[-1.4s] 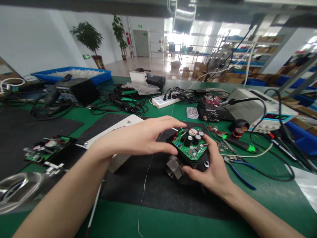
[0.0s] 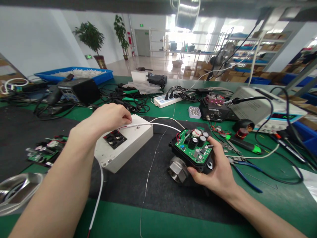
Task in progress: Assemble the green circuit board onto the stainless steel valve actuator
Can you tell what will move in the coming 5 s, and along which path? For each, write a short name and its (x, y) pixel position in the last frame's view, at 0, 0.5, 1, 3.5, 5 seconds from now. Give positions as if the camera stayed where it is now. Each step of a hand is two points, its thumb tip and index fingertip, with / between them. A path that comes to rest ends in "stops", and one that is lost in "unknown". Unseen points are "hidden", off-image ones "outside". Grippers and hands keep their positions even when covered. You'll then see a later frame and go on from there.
left hand: (127, 121)/(129, 122) (125, 121)/(129, 123) (125, 121)/(129, 122) (197, 179)/(185, 139) (187, 174)/(194, 134)

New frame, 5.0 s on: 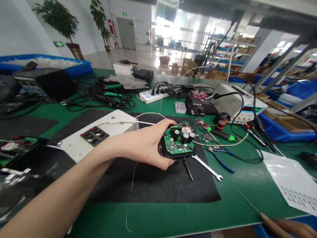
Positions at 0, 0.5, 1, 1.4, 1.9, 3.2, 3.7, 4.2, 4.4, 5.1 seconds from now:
thin metal rod: hidden (216, 155) (196, 148) (194, 148) (193, 146) (191, 143) (194, 148) (191, 149) (192, 150) (195, 150)

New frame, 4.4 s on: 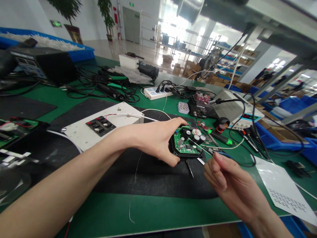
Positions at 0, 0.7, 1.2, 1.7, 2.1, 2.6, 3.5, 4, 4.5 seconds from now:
steel valve actuator with green circuit board: (187, 146) (188, 146) (188, 146) (188, 146) (188, 146) (188, 145) (179, 141) (180, 142) (181, 143)
thin metal rod: (201, 147) (202, 148) (205, 149) (202, 149) (202, 148) (210, 156) hidden hidden hidden
left hand: (176, 163)/(189, 128) (176, 163)/(189, 128) (176, 162)/(188, 127) (176, 163)/(188, 129) (176, 163)/(188, 128) (177, 161)/(187, 127) (165, 131)/(166, 118) (127, 114)/(117, 111) (132, 113)/(120, 108)
right hand: (215, 154)/(215, 172) (213, 160)/(211, 167) (226, 152)/(207, 165) (214, 156)/(207, 164) (213, 155)/(207, 166) (227, 164)/(242, 195) (171, 148)/(193, 126) (173, 150)/(191, 127) (177, 152)/(189, 127)

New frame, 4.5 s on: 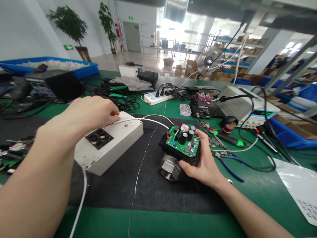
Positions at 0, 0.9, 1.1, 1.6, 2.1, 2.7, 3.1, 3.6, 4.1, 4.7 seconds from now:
left hand: (129, 122)/(119, 118) (182, 143)/(182, 136) (182, 144)/(183, 137) (186, 145)/(184, 137) (189, 145)/(188, 139) (187, 144)/(189, 140) (187, 144)/(187, 139) (186, 139)/(189, 139) (186, 141)/(188, 144) (183, 128)/(180, 127)
right hand: (177, 161)/(189, 131) (176, 163)/(188, 131) (176, 162)/(189, 131) (178, 173)/(190, 129) (175, 164)/(188, 133) (175, 164)/(189, 134) (175, 164)/(187, 134) (175, 164)/(187, 134) (174, 164)/(188, 134) (182, 146)/(183, 130)

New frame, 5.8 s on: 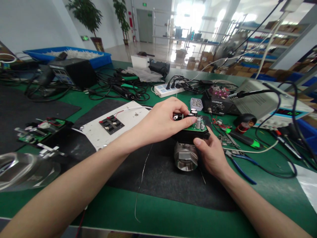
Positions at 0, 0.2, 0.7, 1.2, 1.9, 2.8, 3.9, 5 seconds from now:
steel valve actuator with green circuit board: (190, 138) (190, 140) (190, 144) (192, 145) (191, 144) (190, 144) (190, 142) (195, 133)
left hand: (194, 119)/(189, 120) (194, 122)/(189, 121) (197, 130)/(195, 130) (198, 132)/(200, 135) (196, 131)/(193, 130) (193, 131)/(192, 129) (185, 144)/(195, 126) (193, 124)/(193, 116)
right hand: (192, 137)/(193, 126) (189, 141)/(193, 126) (185, 151)/(194, 130) (185, 155)/(193, 130) (189, 152)/(191, 126) (188, 153)/(192, 129) (192, 149)/(192, 126) (201, 130)/(193, 119)

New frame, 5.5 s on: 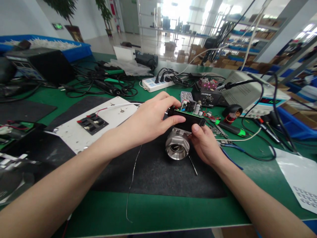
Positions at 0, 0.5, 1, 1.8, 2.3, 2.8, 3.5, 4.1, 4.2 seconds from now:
steel valve actuator with green circuit board: (184, 128) (183, 128) (181, 133) (181, 137) (182, 138) (180, 138) (180, 132) stops
left hand: (181, 118)/(181, 110) (182, 119)/(182, 111) (187, 113)/(183, 104) (185, 122)/(184, 122) (184, 121)/(185, 124) (183, 118)/(183, 125) (182, 110)/(180, 114) stops
right hand: (190, 124)/(183, 113) (190, 124)/(183, 116) (179, 139)/(183, 122) (175, 147)/(182, 125) (175, 148)/(182, 124) (176, 147)/(180, 121) (183, 132)/(180, 118) (181, 134)/(179, 119) (181, 135)/(179, 119)

